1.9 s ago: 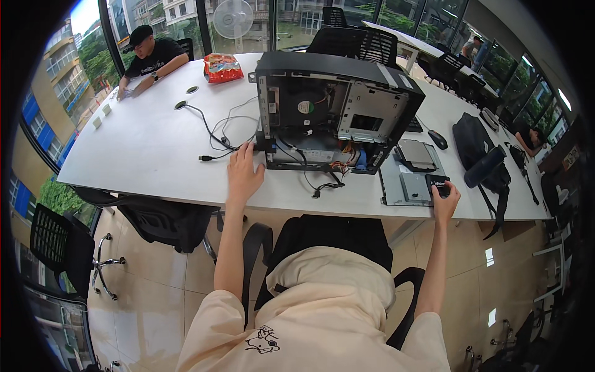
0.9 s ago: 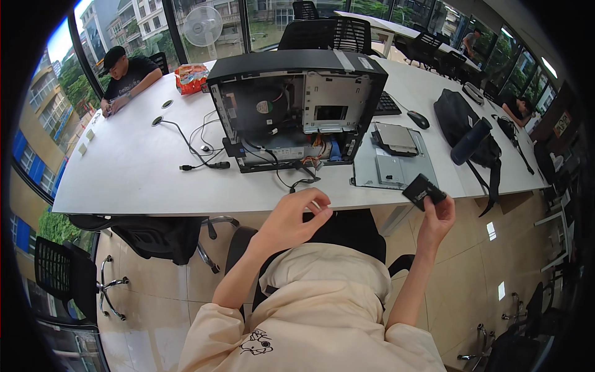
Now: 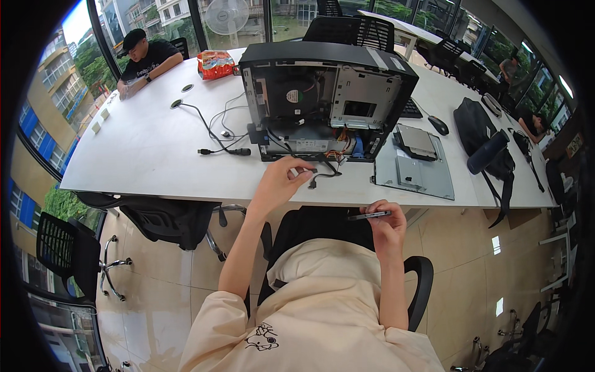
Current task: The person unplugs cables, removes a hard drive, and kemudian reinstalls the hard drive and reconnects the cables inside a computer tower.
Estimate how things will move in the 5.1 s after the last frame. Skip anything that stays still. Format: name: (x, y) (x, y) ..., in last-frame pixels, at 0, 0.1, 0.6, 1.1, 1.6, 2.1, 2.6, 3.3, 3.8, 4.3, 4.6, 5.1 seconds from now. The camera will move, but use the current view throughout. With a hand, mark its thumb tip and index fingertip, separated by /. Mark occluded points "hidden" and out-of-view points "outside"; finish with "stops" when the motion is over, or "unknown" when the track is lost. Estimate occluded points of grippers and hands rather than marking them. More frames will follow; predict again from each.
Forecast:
black Lexar SSD: (369, 216) (367, 220) (359, 223) (355, 223) (350, 218) (346, 214) (345, 213) (344, 213) (355, 211) (359, 209) (360, 209) (360, 215)
thick black SATA data cable: (324, 174) (321, 172) (328, 172) (337, 169) (330, 169) (341, 171) (336, 173) (327, 167) (341, 168) (328, 178) (320, 181) (318, 191)
thin black SATA data cable: (302, 168) (302, 168) (302, 168) (302, 168) (302, 168) (302, 168) (302, 168) (302, 168) (316, 185) (306, 177) (309, 185) (323, 178)
left hand: (310, 177)/(312, 171) (309, 179)/(307, 175) (319, 183)/(312, 179) (325, 183)/(326, 183) (332, 193)/(335, 190) (342, 205)/(344, 195) (341, 203)/(344, 193) (334, 198)/(341, 192) (307, 189)/(318, 182) (307, 186)/(321, 179) (312, 187)/(321, 185) (312, 148)/(310, 139)
right hand: (372, 222)/(378, 211) (370, 226)/(376, 215) (362, 230)/(367, 218) (359, 229)/(364, 214) (356, 219)/(362, 206) (351, 215)/(357, 203) (353, 213)/(357, 201) (345, 213)/(353, 201) (358, 220)/(360, 205) (365, 216)/(368, 198) (365, 212)/(371, 195) (371, 214)/(374, 204)

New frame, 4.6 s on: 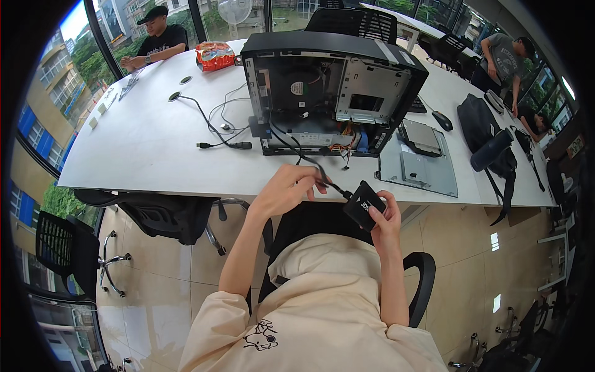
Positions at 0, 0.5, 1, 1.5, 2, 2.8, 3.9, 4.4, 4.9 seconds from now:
black Lexar SSD: (364, 206) (364, 212) (364, 207) (366, 204) (390, 189) (396, 178) (394, 173) (393, 174) (384, 167)
thick black SATA data cable: (324, 177) (326, 188) (321, 194) (324, 190) (360, 172) (366, 160) (368, 157) (368, 159) (283, 144)
thin black SATA data cable: (314, 181) (330, 175) stops
multicolored SATA power cable: (345, 149) (345, 149) (349, 149) (362, 148) (375, 152) (373, 144) (369, 147) (370, 151) (354, 133)
left hand: (316, 183)/(326, 181) (316, 142)/(314, 133) (340, 153)/(339, 151) (355, 149)/(359, 151) (373, 158)/(369, 157) (373, 155)/(369, 150) (375, 162)/(369, 157) (371, 158)/(368, 155) (358, 179)/(364, 153)
right hand: (370, 209)/(376, 192) (375, 211)/(378, 200) (371, 208)/(376, 194) (374, 204)/(379, 193) (400, 189)/(406, 178) (407, 177)/(405, 169) (405, 172)/(406, 167) (404, 173)/(405, 168) (382, 177)/(393, 157)

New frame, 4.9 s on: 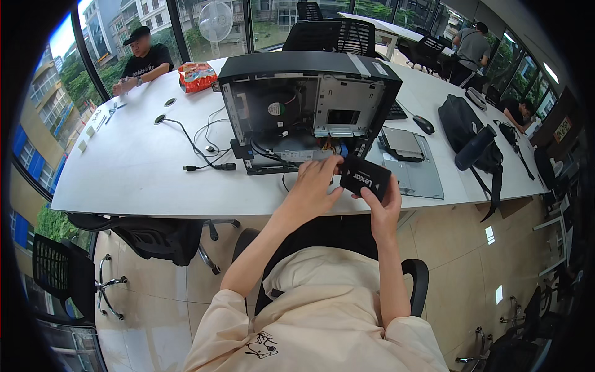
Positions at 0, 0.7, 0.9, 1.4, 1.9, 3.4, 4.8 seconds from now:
black Lexar SSD: (365, 179) (277, 156) (285, 144) (273, 135) (286, 141) (282, 170) (276, 182)
black Dell optical drive: (402, 144) (402, 144) (402, 144) (402, 144) (402, 144) (401, 138) (376, 190)
left hand: (341, 192)/(345, 167) (312, 166)/(307, 144) (310, 162)/(309, 153) (299, 154)/(298, 156) (297, 155)/(294, 150) (321, 191)/(331, 171) (334, 171)/(336, 169)
right hand: (364, 188)/(374, 168) (328, 181)/(326, 156) (326, 180)/(333, 156) (333, 180)/(334, 168) (357, 175)/(359, 167) (401, 147)/(407, 140) (385, 199)/(400, 181)

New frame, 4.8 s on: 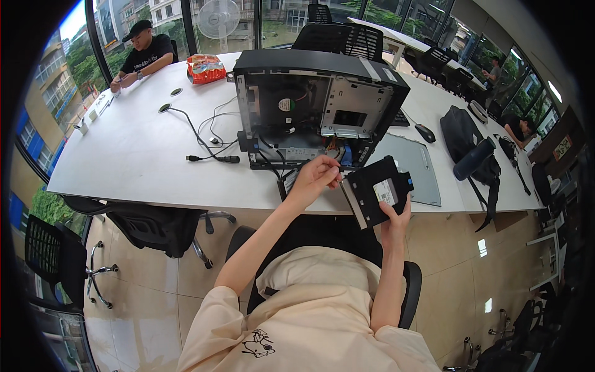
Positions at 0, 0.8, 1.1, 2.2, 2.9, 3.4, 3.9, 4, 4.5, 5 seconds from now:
black Dell optical drive: (376, 192) (366, 202) (362, 201) (352, 200) (371, 188) (367, 186) (362, 186) (362, 187) (355, 178) (352, 171)
multicolored SATA power cable: (336, 154) (337, 156) (330, 157) (331, 156) (327, 157) (328, 158) (325, 157) (325, 159) (321, 157) (321, 156)
left hand: (336, 170)/(338, 169) (338, 178)/(341, 171) (338, 182)/(340, 177) (335, 188)/(331, 174) (312, 192)/(315, 186) (327, 186)/(327, 181) (327, 195)/(319, 183) (327, 198)/(317, 185) (323, 200)/(308, 188) (322, 195)/(310, 178)
right hand: (384, 201)/(399, 185) (372, 210)/(383, 194) (370, 206)/(381, 181) (378, 210)/(380, 180) (381, 202)/(383, 188) (381, 199)/(381, 186) (380, 198)/(380, 185) (379, 198)/(379, 184) (375, 181)/(375, 167) (371, 169)/(371, 159)

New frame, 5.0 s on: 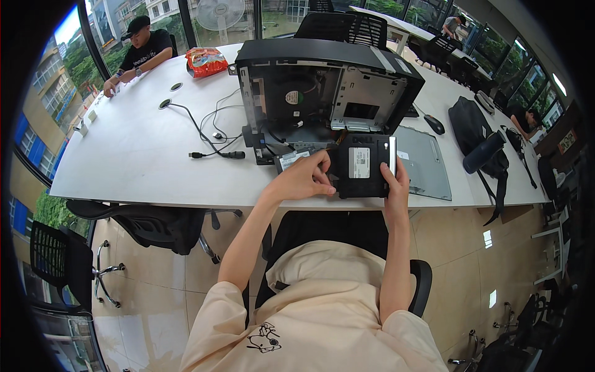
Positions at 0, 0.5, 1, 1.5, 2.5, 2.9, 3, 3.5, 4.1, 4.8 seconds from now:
black Lexar SSD: (294, 160) (294, 160) (294, 160) (294, 160) (294, 160) (294, 160) (294, 160) (302, 164) (311, 139) (292, 146)
black Dell optical drive: (363, 166) (369, 167) (377, 169) (382, 166) (366, 168) (368, 167) (371, 167) (377, 167) (382, 168) (393, 164)
thin black SATA data cable: (333, 187) (336, 188) (344, 186) (338, 177) (336, 181) (334, 176) (336, 178) (336, 176) (336, 172) (332, 159)
multicolored SATA power cable: (331, 150) (332, 149) (334, 151) (338, 149) (332, 149) (338, 144) (337, 145) (336, 150) (345, 143) (343, 138)
left hand: (332, 192)/(320, 174) (336, 193)/(323, 178) (345, 193)/(337, 184) (333, 180)/(331, 173) (335, 184)/(329, 177) (332, 180)/(329, 170) (332, 182)/(330, 169) (306, 175)/(289, 147) (299, 146)/(295, 130) (284, 143)/(267, 140)
right hand: (383, 164)/(382, 153) (388, 166)/(387, 154) (395, 170)/(393, 159) (401, 171)/(399, 159) (387, 168)/(385, 155) (387, 169)/(388, 157) (391, 170)/(391, 158) (392, 173)/(392, 163) (397, 175)/(394, 165) (408, 173)/(410, 161)

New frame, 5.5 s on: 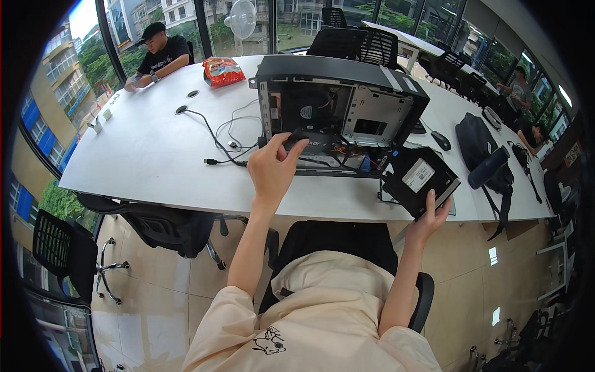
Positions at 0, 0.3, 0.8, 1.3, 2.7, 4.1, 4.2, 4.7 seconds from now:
black Lexar SSD: (314, 141) (306, 148) (307, 145) (306, 148) (292, 145) stops
black Dell optical drive: (420, 180) (406, 182) (410, 181) (415, 168) (409, 175) (387, 131) (380, 127) (374, 121)
left hand: (304, 144)/(290, 139) (297, 146)/(284, 146) (298, 143)/(282, 137) (297, 145)/(288, 144) (328, 154)/(319, 137) (373, 142)/(340, 106) (369, 138)/(334, 106) (361, 129)/(337, 101)
right hand: (433, 191)/(441, 185) (420, 193)/(428, 184) (420, 192)/(427, 186) (425, 184)/(435, 180) (420, 188)/(429, 182) (402, 141)/(420, 129) (395, 136)/(417, 124) (389, 131)/(412, 123)

